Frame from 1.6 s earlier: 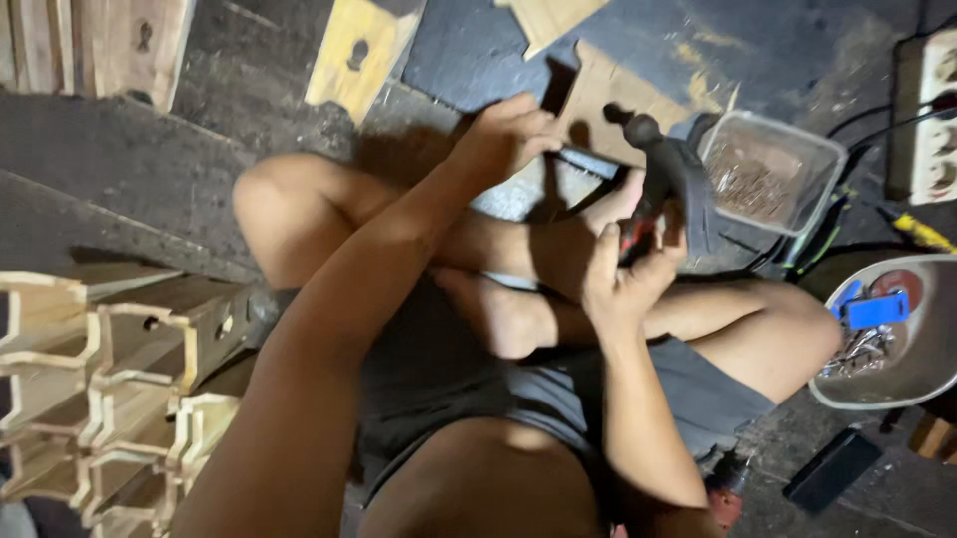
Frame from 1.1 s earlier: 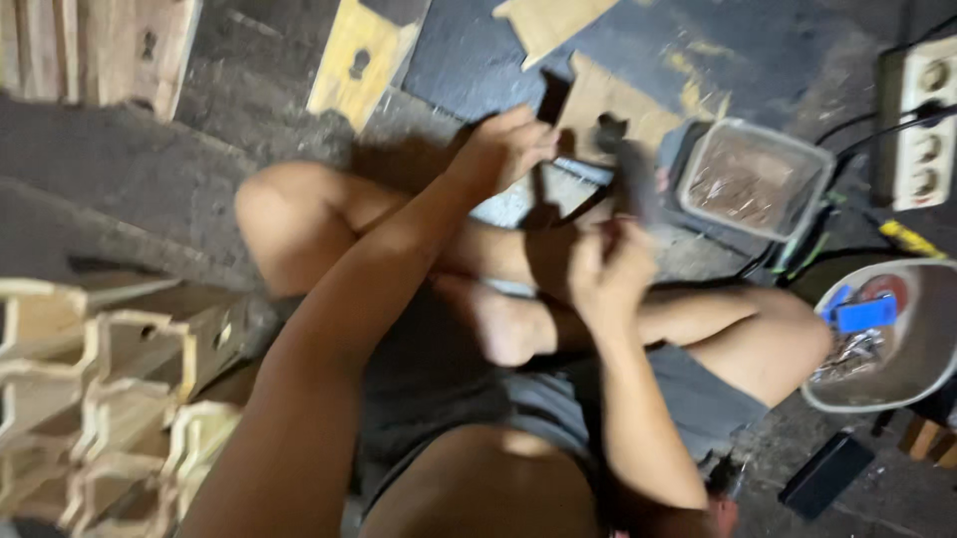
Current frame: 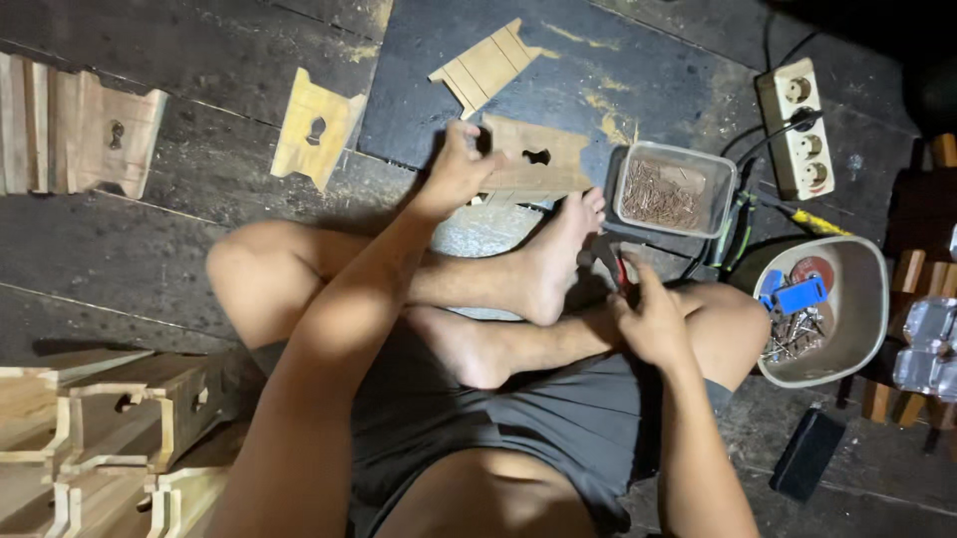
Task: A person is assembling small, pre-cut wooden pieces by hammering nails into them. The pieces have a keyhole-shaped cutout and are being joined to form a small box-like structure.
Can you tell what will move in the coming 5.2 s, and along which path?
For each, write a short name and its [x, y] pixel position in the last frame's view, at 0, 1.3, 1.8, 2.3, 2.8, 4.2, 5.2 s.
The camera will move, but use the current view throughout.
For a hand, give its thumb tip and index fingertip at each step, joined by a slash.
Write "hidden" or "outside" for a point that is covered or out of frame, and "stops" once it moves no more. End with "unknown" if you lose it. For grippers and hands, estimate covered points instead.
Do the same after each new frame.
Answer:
claw hammer with red and black handle: [613, 266] [672, 269] stops
wooden assembly with keyhole cutout: [535, 158] [534, 175] [536, 177] [515, 138] [529, 160] [538, 151] [545, 156]
small nail: hidden hidden hidden hidden hidden [616, 165] [553, 171]
left hand: [510, 156]/[479, 136] [521, 144]/[526, 149] [530, 147]/[526, 155] [511, 119]/[489, 95] [513, 143]/[501, 110] [548, 160]/[506, 122] [548, 162]/[520, 136]
right hand: [608, 292]/[619, 248] [590, 148]/[602, 117] [593, 148]/[614, 147] [650, 196]/[669, 181] [653, 207]/[661, 191] [622, 171]/[626, 167] [555, 182]/[557, 183]

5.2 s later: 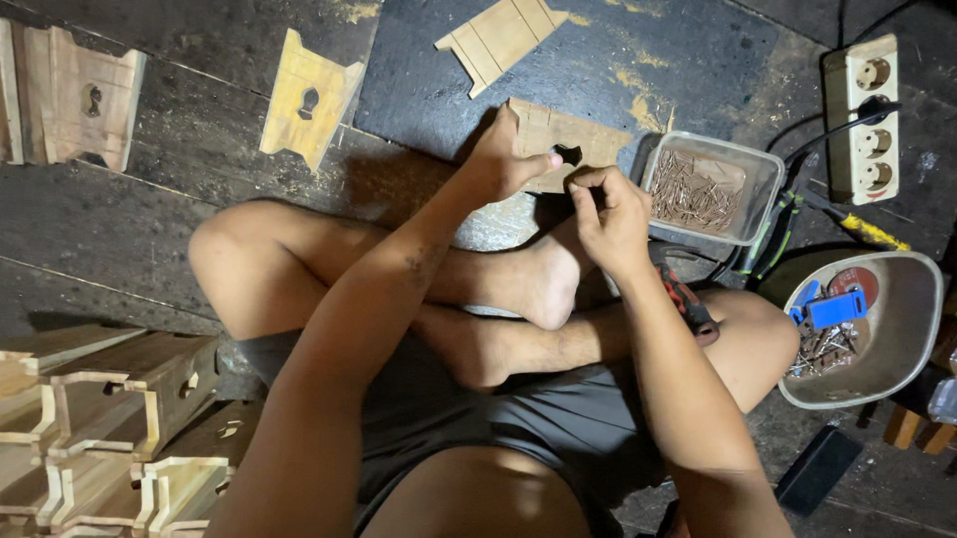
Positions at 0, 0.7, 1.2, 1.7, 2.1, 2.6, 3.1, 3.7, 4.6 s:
claw hammer with red and black handle: [680, 296] [680, 296] [653, 284] [672, 264] [630, 285] [677, 329] [677, 329] [677, 329] [626, 277]
small nail: [573, 170] [560, 189] hidden hidden hidden [565, 187] [572, 195] [565, 190] hidden
left hand: [568, 157]/[539, 124] [558, 164]/[527, 127] [562, 161]/[534, 113] [556, 180]/[564, 150] [576, 180]/[574, 167] [568, 189]/[569, 182] [547, 178]/[544, 136] [550, 177]/[547, 138] [554, 173]/[556, 146]
right hand: [573, 183]/[575, 185] [574, 197]/[569, 198] [628, 286]/[669, 270] [664, 278]/[676, 271] [627, 299]/[639, 286] [568, 191]/[571, 185] [587, 199]/[578, 193] [572, 195]/[580, 186] [606, 285]/[645, 274]

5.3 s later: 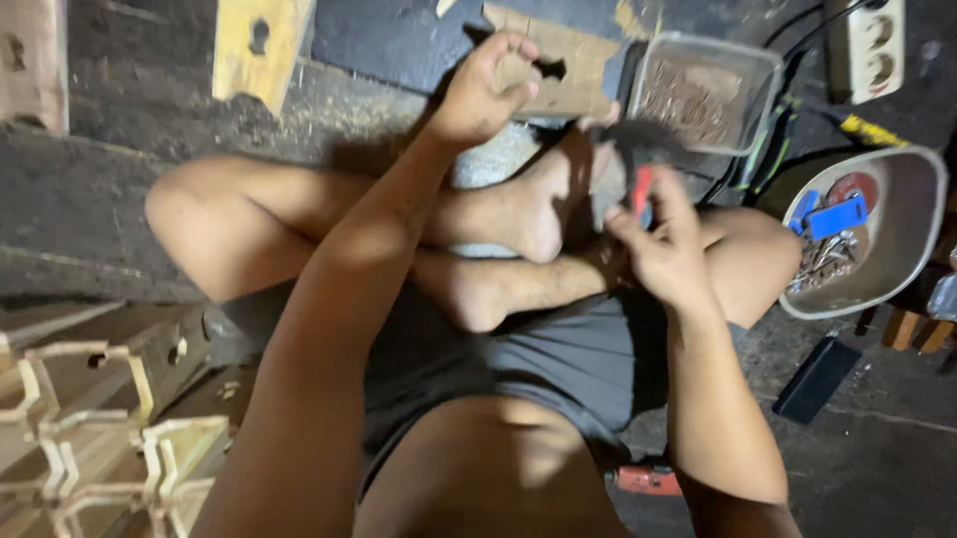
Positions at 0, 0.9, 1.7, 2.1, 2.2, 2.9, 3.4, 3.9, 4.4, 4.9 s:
claw hammer with red and black handle: [640, 172] [666, 137] [670, 124] [594, 130] [657, 144] [650, 133] [664, 100] [617, 84] [611, 93] [607, 114]
wooden assembly with keyhole cutout: [553, 67] [551, 48] [554, 48] [559, 53] [555, 55] [563, 49] [568, 23] [564, 27] [575, 28] [556, 27]
left hand: [530, 80]/[534, 51] [527, 76]/[521, 61] [529, 76]/[517, 61] [529, 81]/[517, 64] [528, 82]/[515, 62] [532, 72]/[519, 40] [552, 31]/outside [553, 37]/outside [555, 37]/outside [554, 30]/outside
right hand: [613, 206]/[631, 157] [609, 174]/[622, 167] [613, 171]/[643, 143] [590, 186]/[602, 163] [605, 186]/[613, 185] [607, 184]/[644, 137] [628, 152]/[679, 94] [617, 137]/[635, 93] [611, 145]/[625, 101] [611, 168]/[635, 111]

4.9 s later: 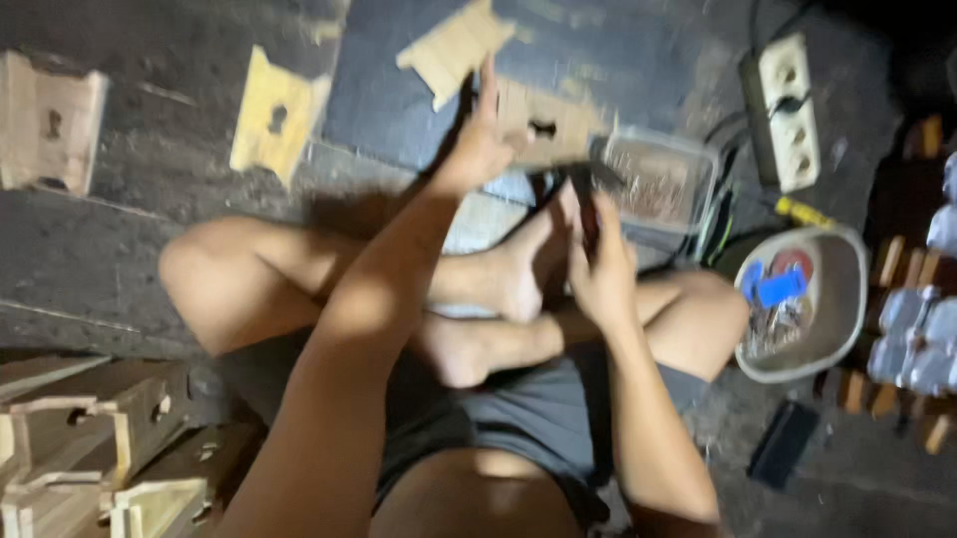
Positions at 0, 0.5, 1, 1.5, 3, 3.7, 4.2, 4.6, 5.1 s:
claw hammer with red and black handle: [586, 197] [604, 273] [675, 284] stops
wooden assembly with keyhole cutout: [543, 127] [549, 143] [607, 219] [579, 238] [381, 154] [415, 40] [515, 94] [530, 132] [525, 134]
grooved wooden side panel: [453, 51] [453, 51] [453, 51] [453, 51] [441, 19] [511, 167] [527, 152] [540, 177] [524, 176]
left hand: [542, 129]/[499, 53] [527, 158]/[513, 46] [572, 218]/[556, 128] [560, 215]/[542, 171] [383, 203]/[322, 114] [431, 114]/[414, 75] [490, 152]/[498, 118] [499, 180]/[518, 135] [479, 173]/[482, 123]
right hand: [590, 242]/[608, 197] [613, 286]/[622, 283] [668, 219]/[707, 192] [669, 230]/[689, 219] [455, 108]/[416, 51] [552, 176]/[550, 131] [536, 169]/[544, 160] [537, 184]/[546, 159] [564, 177]/[576, 171]

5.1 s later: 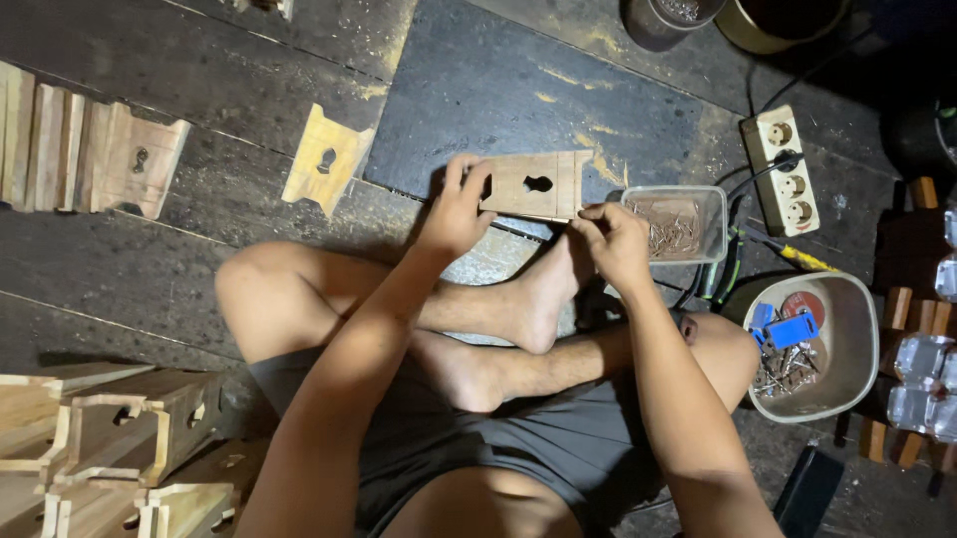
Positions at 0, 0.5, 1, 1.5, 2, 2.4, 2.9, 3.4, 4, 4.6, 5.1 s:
grooved wooden side panel: [535, 218] [532, 221] [534, 217] [534, 216] [533, 217] [530, 215] [542, 220] [554, 219] stops
small nail: hidden hidden hidden hidden hidden hidden hidden hidden hidden [671, 219] [597, 221]
left hand: [493, 217]/[497, 174] [498, 213]/[490, 195] [497, 205]/[491, 202] [496, 206]/[493, 202] [495, 204]/[494, 190] [492, 204]/[491, 192] [512, 209]/[525, 180] [531, 206]/[543, 193] stops
right hand: [571, 223]/[581, 218] [578, 227]/[587, 220] [579, 229]/[591, 216] [584, 227]/[597, 224] [585, 225]/[590, 222] [575, 215]/[592, 223] [575, 213]/[590, 210] [574, 213]/[591, 207] [662, 213]/[672, 212] [671, 228]/[678, 232] [618, 221]/[626, 211]

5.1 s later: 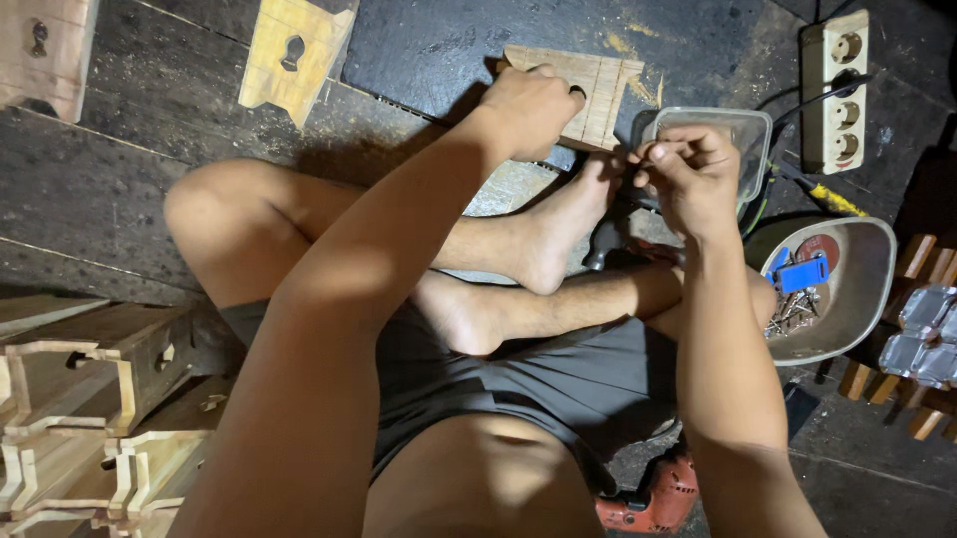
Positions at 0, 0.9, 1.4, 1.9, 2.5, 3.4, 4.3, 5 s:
claw hammer with red and black handle: [640, 248] [640, 248] [640, 248] [640, 248] [640, 248] [686, 194] [629, 179] [631, 174]
left hand: [541, 126]/[561, 115] [543, 125]/[563, 116] [543, 128]/[563, 118] [552, 138]/[567, 111] [554, 139]/[567, 116] [553, 142]/[562, 119] [549, 134]/[561, 124] [553, 130]/[563, 119]
right hand: [653, 153]/[665, 140] [628, 145]/[630, 126] [615, 146]/[630, 116] [604, 176]/[603, 126] [603, 164]/[599, 124] [656, 246]/[686, 187] [636, 227]/[650, 176] [622, 217]/[641, 176]

